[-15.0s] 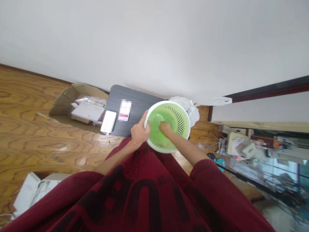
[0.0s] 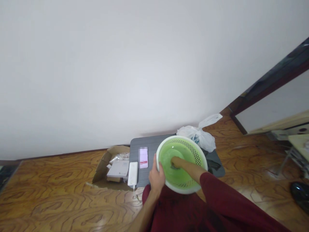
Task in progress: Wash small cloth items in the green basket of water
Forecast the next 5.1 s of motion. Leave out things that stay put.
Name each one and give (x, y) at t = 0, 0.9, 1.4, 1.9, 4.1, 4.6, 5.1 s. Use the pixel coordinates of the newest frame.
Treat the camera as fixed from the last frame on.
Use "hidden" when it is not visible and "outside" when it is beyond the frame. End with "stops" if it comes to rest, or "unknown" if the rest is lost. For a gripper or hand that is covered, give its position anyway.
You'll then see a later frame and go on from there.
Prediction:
small dark grey cloth: (173, 165) (167, 158) (167, 163) hidden hidden (166, 163) (185, 173)

